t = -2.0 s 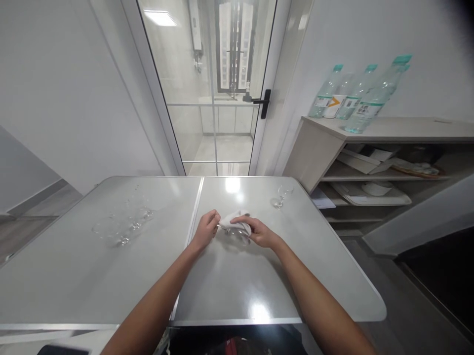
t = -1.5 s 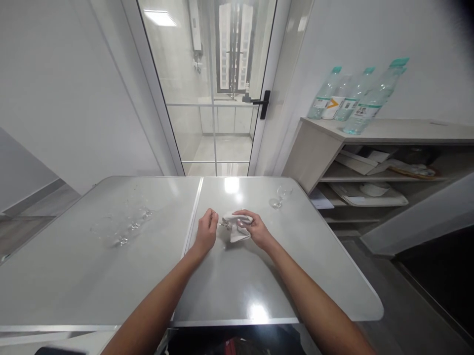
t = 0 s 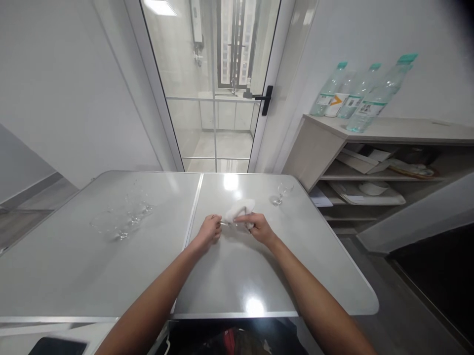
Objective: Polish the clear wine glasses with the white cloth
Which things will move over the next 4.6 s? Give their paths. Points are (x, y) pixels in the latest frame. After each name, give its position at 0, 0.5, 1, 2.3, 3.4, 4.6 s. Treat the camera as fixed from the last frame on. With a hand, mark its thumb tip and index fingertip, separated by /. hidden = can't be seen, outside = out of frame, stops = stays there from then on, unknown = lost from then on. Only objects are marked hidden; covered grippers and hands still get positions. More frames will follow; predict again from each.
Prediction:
white cloth: (238, 212) (242, 217) (235, 212) (227, 233) hidden (231, 238)
clear wine glass: (234, 221) (234, 217) (232, 208) (224, 219) (221, 210) (219, 213)
left hand: (224, 214)/(216, 221) (221, 212)/(216, 219) (226, 210)/(226, 220) (226, 215)/(228, 204) (221, 220)/(211, 201) (225, 216)/(215, 200)
right hand: (244, 224)/(236, 220) (241, 213)/(239, 209) (241, 213)/(239, 200) (228, 231)/(225, 230) unknown

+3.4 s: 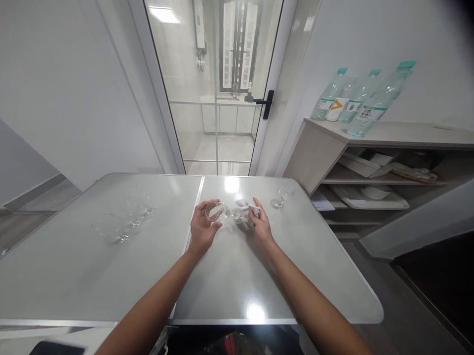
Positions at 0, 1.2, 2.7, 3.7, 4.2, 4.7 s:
white cloth: hidden (232, 242) (270, 226) (229, 229) (225, 231) (230, 225)
clear wine glass: (223, 213) (221, 216) (288, 214) stops
left hand: (222, 223)/(213, 204) (227, 219)/(217, 203) (221, 214)/(224, 211) (221, 213)/(221, 220) (222, 214)/(215, 216) (130, 208)/(93, 217)

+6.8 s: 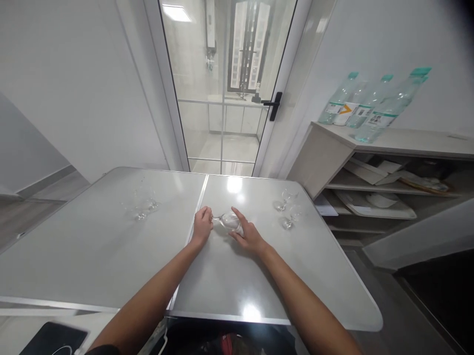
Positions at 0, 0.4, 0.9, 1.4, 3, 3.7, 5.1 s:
clear wine glass: (226, 221) (228, 219) (226, 220) (226, 221) (230, 225) (226, 216) (241, 223)
right hand: (231, 233)/(232, 210) (243, 221)/(243, 202) (240, 220)/(239, 206) (240, 223)/(235, 214) (245, 220)/(236, 216) (247, 236)/(236, 219) (244, 228)/(248, 211)

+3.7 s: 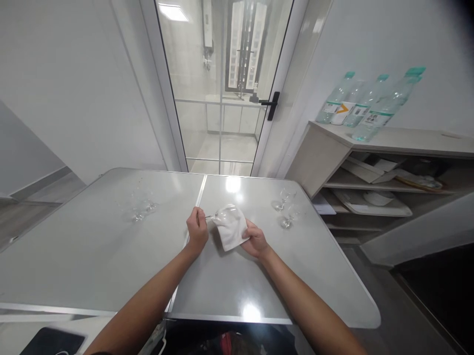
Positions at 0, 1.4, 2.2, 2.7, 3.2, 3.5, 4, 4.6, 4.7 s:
white cloth: (231, 229) (240, 222) (243, 216) (235, 221) (228, 234) (238, 227) (233, 230) (242, 220) (237, 227)
clear wine glass: (224, 217) (240, 223) (240, 223) (244, 218) (233, 221) (229, 222) stops
right hand: (246, 236)/(235, 219) (243, 228)/(247, 211) (242, 218)/(246, 216) (236, 221)/(237, 217) (231, 224)/(228, 228) (239, 214)/(237, 220) (230, 232)/(226, 228) (249, 211)/(238, 208) (239, 218)/(236, 208)

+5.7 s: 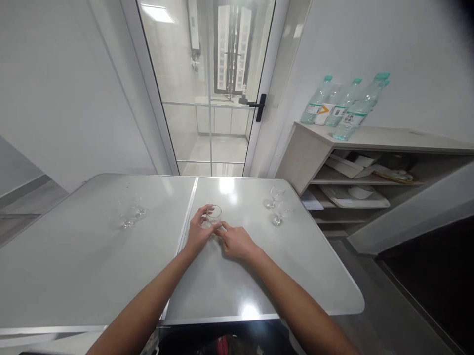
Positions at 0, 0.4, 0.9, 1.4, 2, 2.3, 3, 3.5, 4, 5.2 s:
white cloth: hidden hidden hidden hidden hidden hidden (223, 242) (230, 235) (229, 226) (226, 224)
clear wine glass: (214, 217) (218, 212) (255, 199) stops
clear wine glass: (136, 205) (136, 205) (136, 205) (136, 205) (134, 206) (134, 206) (205, 218) (199, 210) (206, 215) (219, 223)
left hand: (219, 222)/(212, 206) (217, 219)/(209, 203) (208, 213)/(210, 209) (192, 207)/(194, 205) (155, 205)/(127, 198) (149, 205)/(135, 201) (204, 216)/(201, 212) (207, 212)/(210, 215) (217, 219)/(216, 223) (218, 229)/(215, 227)
right hand: (225, 243)/(212, 230) (226, 240)/(217, 227) (256, 221)/(252, 208) (256, 219)/(252, 207) (232, 236)/(224, 238) (231, 237)/(224, 239) (219, 229)/(216, 228) (222, 226)/(225, 212) (238, 210)/(233, 211) (230, 227)/(229, 206)

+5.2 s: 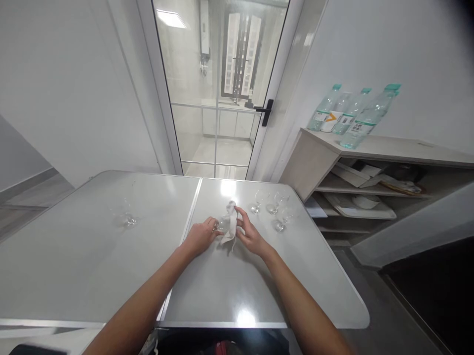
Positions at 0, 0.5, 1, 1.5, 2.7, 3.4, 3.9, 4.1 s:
white cloth: (230, 227) (234, 224) (230, 227) (226, 235) (229, 229) (230, 229) (239, 217) (244, 214)
clear wine glass: (222, 226) (228, 224) (222, 225) (220, 228) (222, 223) (225, 224) (219, 218) (222, 216)
left hand: (220, 231)/(218, 229) (220, 228)/(220, 224) (207, 214)/(205, 223) (208, 214)/(206, 224) (209, 218)/(205, 223) (210, 218)/(206, 223) (203, 213)/(197, 221) (203, 213)/(198, 222)
right hand: (234, 231)/(233, 209) (236, 222)/(239, 204) (231, 231)/(227, 214) (226, 238)/(225, 214) (228, 229)/(230, 209) (232, 225)/(236, 205) (246, 219)/(244, 208) (252, 213)/(249, 207)

